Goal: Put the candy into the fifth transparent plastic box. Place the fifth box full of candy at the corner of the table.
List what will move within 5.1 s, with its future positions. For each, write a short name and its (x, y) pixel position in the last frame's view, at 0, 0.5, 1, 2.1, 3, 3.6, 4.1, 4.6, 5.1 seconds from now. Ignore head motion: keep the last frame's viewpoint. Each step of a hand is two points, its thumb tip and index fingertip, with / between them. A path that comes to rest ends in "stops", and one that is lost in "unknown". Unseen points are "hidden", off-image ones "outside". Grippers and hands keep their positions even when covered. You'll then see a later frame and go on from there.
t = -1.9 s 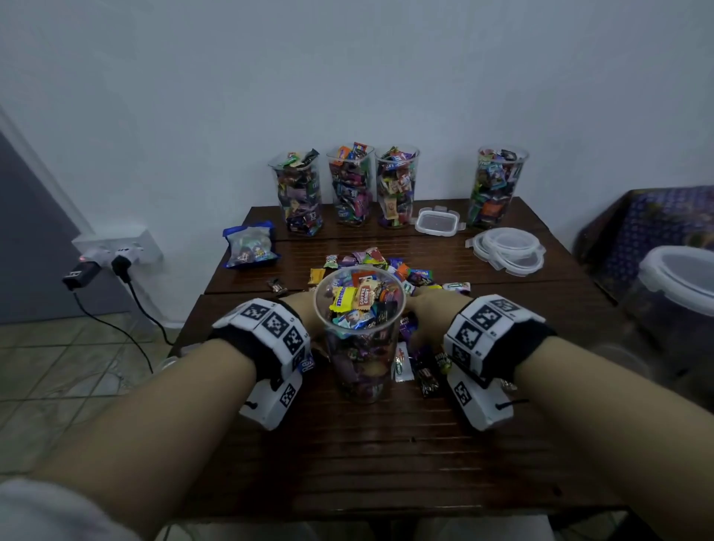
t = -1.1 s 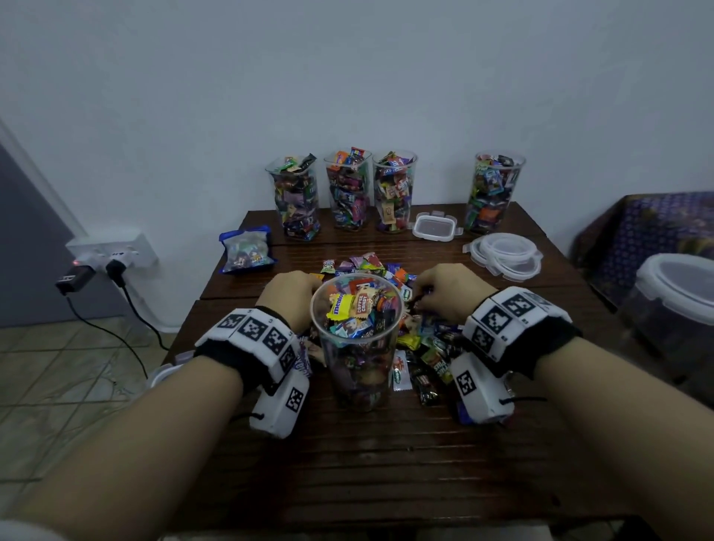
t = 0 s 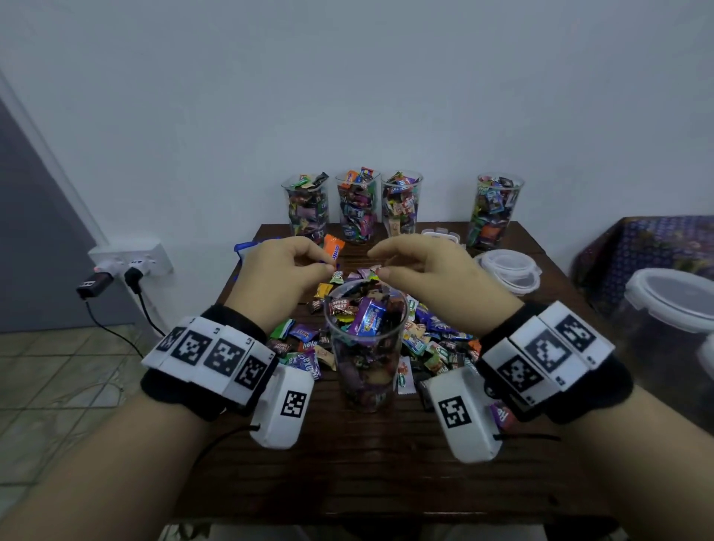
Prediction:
tall clear plastic container: (367, 344) (367, 345) (369, 346) (368, 343) (363, 325) (353, 216) (354, 220) (360, 223) (355, 219)
handful of candy with orange wrapper: (332, 247) (374, 267) (365, 284) hidden hidden hidden hidden hidden hidden
left hand: (333, 264)/(336, 266) (365, 290)/(370, 290) (381, 276)/(390, 270) (377, 291)/(347, 248) (381, 313)/(349, 256) (370, 190)/(322, 168) (374, 196)/(332, 183) (370, 195)/(328, 171) (481, 205)/(448, 168)
right hand: (375, 268)/(362, 250) (365, 355)/(371, 287) (368, 357)/(370, 287) (388, 362)/(417, 302) (413, 353)/(434, 311) (411, 350)/(433, 310) (412, 352)/(433, 310) (414, 352)/(434, 310) (453, 348)/(485, 313)

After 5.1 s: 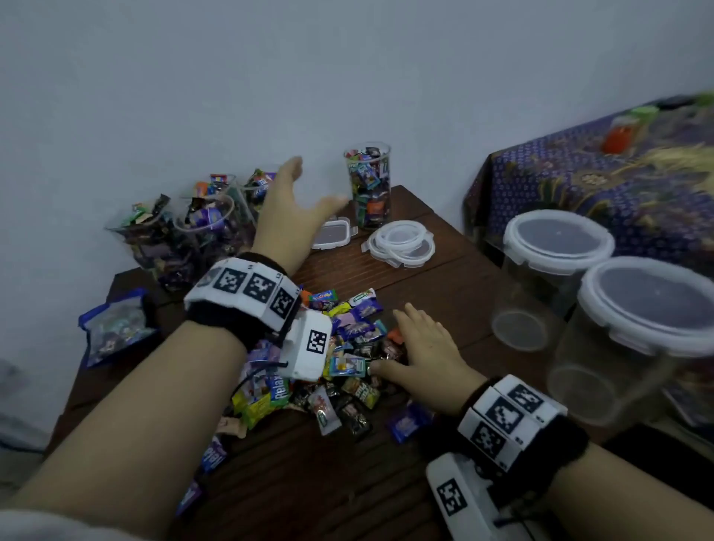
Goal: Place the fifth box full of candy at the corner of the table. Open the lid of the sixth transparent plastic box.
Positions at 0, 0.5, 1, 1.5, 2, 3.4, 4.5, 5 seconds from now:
tall clear plastic container: (539, 283) (539, 283) (539, 283) (454, 250) (277, 398) (267, 407) (269, 424) (269, 410)
round clip-on plastic lid: (558, 239) (558, 239) (557, 239) (453, 199) (246, 364) (235, 378) (212, 398) (282, 258)
left hand: (342, 194)/(296, 157) (516, 264)/(492, 207) (561, 271)/(542, 226) (469, 233)/(439, 183) (266, 417)/(249, 316) (183, 406)/(194, 432) (278, 453)/(245, 368) (283, 451)/(237, 360)
right hand: (365, 359)/(389, 304) (384, 381)/(398, 323) (382, 382)/(389, 327) (387, 381)/(402, 321) (387, 380)/(402, 323) (247, 299)/(250, 315) (204, 455)/(196, 326) (254, 286)/(284, 218)

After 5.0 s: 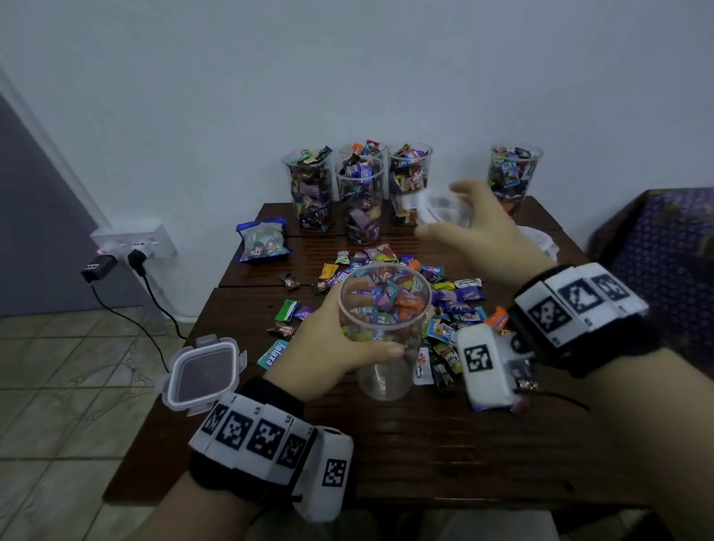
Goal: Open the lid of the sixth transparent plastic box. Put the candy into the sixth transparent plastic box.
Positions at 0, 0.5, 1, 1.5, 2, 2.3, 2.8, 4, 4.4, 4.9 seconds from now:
round clip-on plastic lid: (444, 210) (527, 288) (535, 292) (543, 297) (551, 302) stops
handful of candy with red wrapper: hidden hidden hidden hidden hidden hidden (358, 270) (341, 248) (338, 247) (337, 256)
handful of candy with teal wrapper: hidden hidden hidden hidden hidden hidden (389, 269) (379, 244) (362, 304) (375, 374)
left hand: (405, 355)/(381, 279) (406, 358)/(378, 280) (363, 347)/(361, 270) (335, 268)/(304, 258) (368, 258)/(351, 238) (376, 278)/(369, 263) (353, 276)/(357, 280) (346, 228)/(346, 227) (341, 228)/(340, 228) (341, 235)/(342, 235)
right hand: (412, 226)/(445, 182) (509, 306)/(555, 261) (459, 270)/(492, 243) (402, 276)/(426, 244) (369, 254)/(382, 238) (366, 270)/(370, 257) (393, 284)/(382, 271) (369, 247)/(353, 232) (356, 293)/(335, 284) (354, 279)/(340, 277)

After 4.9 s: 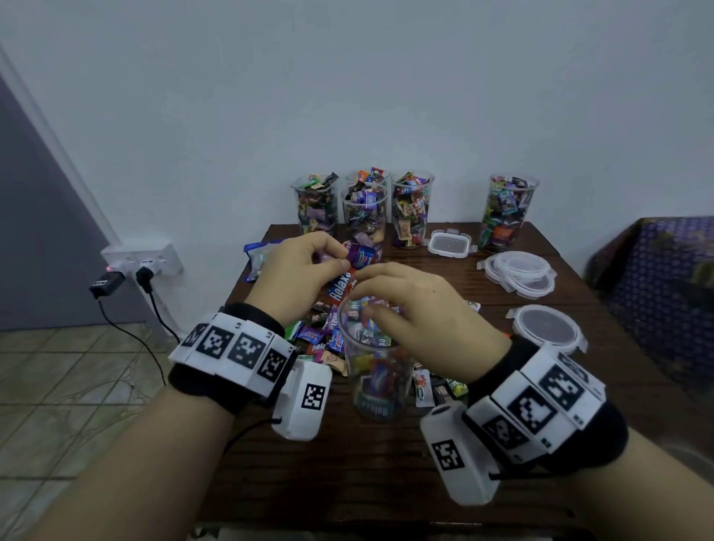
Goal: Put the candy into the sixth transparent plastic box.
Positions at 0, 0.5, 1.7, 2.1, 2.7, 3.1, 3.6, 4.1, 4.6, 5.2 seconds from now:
handful of candy with red wrapper: (344, 279) (360, 282) hidden hidden hidden hidden hidden hidden hidden hidden
handful of candy with green wrapper: hidden hidden hidden hidden hidden hidden (350, 284) (323, 248) (331, 264) (356, 267)
handful of candy with orange wrapper: hidden hidden hidden hidden hidden hidden (425, 282) (394, 257) (370, 304) (385, 387)
left hand: (348, 259)/(349, 259) (368, 265)/(371, 264) (337, 298)/(335, 271) (353, 360)/(355, 298) (363, 348)/(370, 338) (357, 322)/(357, 326) (355, 289)/(363, 292) (334, 261)/(349, 253) (346, 274)/(356, 270) (365, 279)/(383, 277)
right hand: (361, 302)/(347, 299) (368, 356)/(392, 282) (401, 383)/(400, 296) (412, 371)/(399, 301) (399, 330)/(399, 328) (408, 318)/(405, 317) (413, 285)/(412, 284) (376, 263)/(373, 257) (364, 305)/(357, 302) (379, 357)/(398, 269)

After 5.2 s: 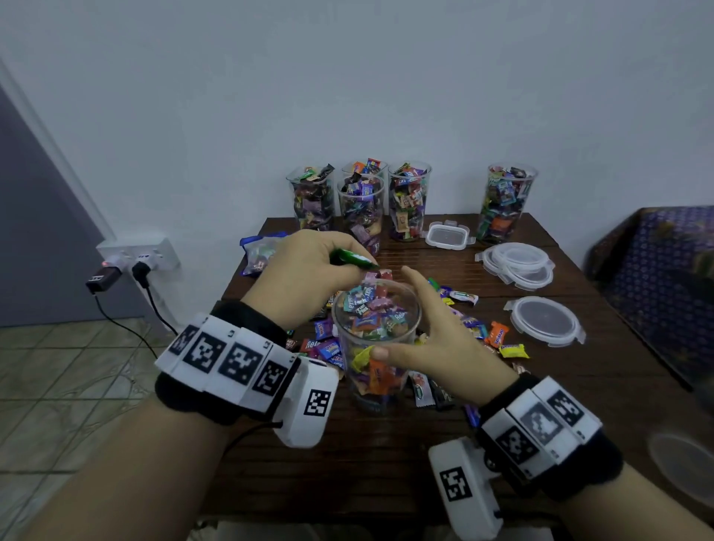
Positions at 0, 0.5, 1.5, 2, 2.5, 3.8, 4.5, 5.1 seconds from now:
handful of candy with green wrapper: (350, 259) (394, 295) (389, 367) (389, 367) (389, 367) (389, 367) hidden hidden
handful of candy with pink-purple wrapper: hidden hidden hidden hidden hidden (356, 245) (370, 250) (383, 293)
left hand: (360, 271)/(377, 269) (385, 291)/(409, 286) unknown
right hand: (373, 351)/(393, 261) (365, 351)/(381, 285) unknown

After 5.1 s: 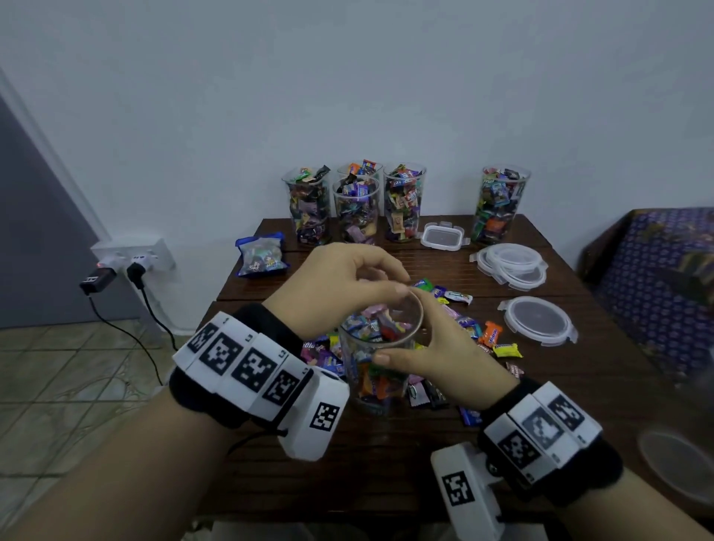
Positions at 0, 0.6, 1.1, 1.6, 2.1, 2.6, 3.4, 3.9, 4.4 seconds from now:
handful of candy with yellow-green wrapper: hidden hidden hidden hidden hidden (345, 276) (345, 268) (360, 261) (393, 296)
handful of candy with blue and yellow wrappers: hidden hidden hidden hidden (425, 313) (420, 257) (382, 302) hidden hidden
left hand: (405, 286)/(410, 282) (325, 376)/(324, 306) unknown
right hand: (367, 355)/(383, 284) (473, 410)/(464, 321) (432, 391)/(410, 308) (414, 340)/(398, 339) (413, 318)/(412, 320) (417, 262)/(416, 260) (369, 300)/(365, 305) (365, 341)/(396, 260) (369, 356)/(383, 287)

